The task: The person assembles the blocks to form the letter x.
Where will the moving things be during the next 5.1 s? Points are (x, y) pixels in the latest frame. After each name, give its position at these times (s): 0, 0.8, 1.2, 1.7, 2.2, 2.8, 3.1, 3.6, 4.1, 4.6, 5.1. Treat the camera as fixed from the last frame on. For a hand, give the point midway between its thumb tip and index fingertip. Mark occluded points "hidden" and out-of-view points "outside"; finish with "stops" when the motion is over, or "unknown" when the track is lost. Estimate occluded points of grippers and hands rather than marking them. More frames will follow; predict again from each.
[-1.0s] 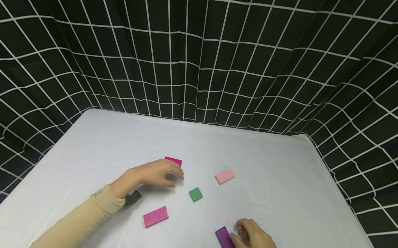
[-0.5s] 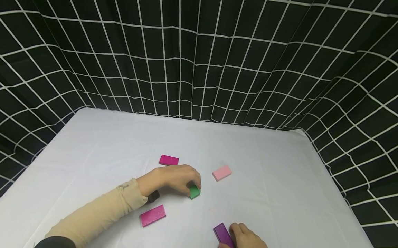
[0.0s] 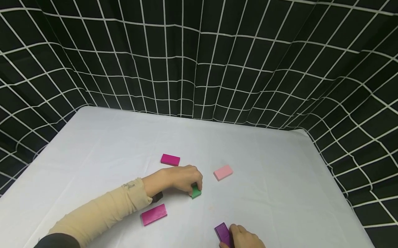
purple rectangular block: (224, 235) (219, 231) (218, 228) (216, 223) (213, 219) (211, 215) (209, 214) (208, 212) (205, 211) (204, 210) (203, 208)
right hand: (230, 242) (225, 237) (224, 234) (222, 230) (218, 226) (216, 222) (215, 221) (213, 220) (210, 217) stops

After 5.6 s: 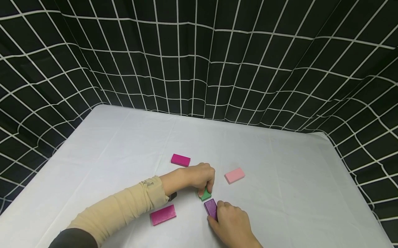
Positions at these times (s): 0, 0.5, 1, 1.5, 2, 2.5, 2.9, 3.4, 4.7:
hot pink rectangular block: (164, 215) (164, 215) (164, 215) (164, 215) (164, 215) (164, 215) (162, 214) (163, 215) (167, 207)
left hand: (210, 196) (210, 196) (209, 196) (207, 193) (190, 197) (174, 216) (168, 215) (168, 216) (170, 211)
right hand: (218, 218) (216, 217) (217, 217) (229, 212) (219, 203) (210, 202) stops

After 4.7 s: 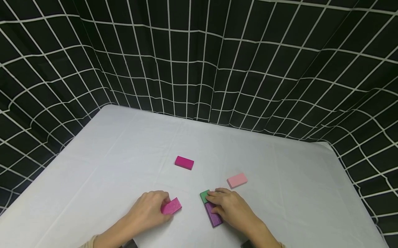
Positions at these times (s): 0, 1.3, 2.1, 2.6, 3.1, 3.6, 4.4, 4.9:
hot pink rectangular block: (170, 208) (181, 204) (186, 204) (190, 204) stops
left hand: (173, 212) (183, 207) (188, 207) (191, 208) (193, 206) (194, 205) (199, 204) (205, 200)
right hand: (213, 204) (213, 203) (213, 204) (213, 204) (213, 204) (213, 204) (212, 203) (242, 178)

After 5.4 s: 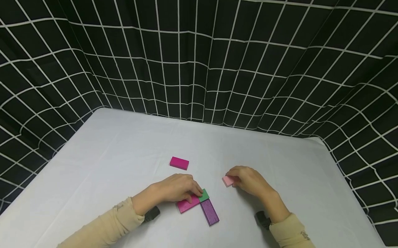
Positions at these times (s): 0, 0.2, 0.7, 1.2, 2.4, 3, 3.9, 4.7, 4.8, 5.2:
light pink rectangular block: (229, 180) (229, 180) (228, 181) (226, 181) (223, 183) (221, 185) (219, 187) (214, 190) stops
right hand: (235, 180) (235, 180) (234, 180) (232, 181) (229, 182) (226, 184) (224, 186) (218, 190) stops

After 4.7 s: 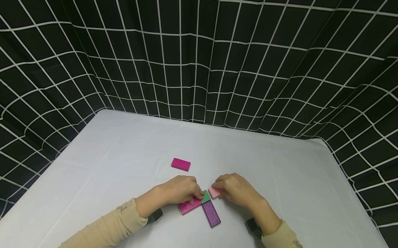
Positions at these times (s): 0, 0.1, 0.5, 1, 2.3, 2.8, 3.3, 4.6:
dark magenta rectangular block: (181, 165) (181, 165) (181, 165) (181, 165) (183, 165) (188, 167) (191, 171) (196, 180)
left hand: (202, 201) (202, 201) (202, 201) (203, 201) (187, 167) (190, 166) (194, 170) (199, 180)

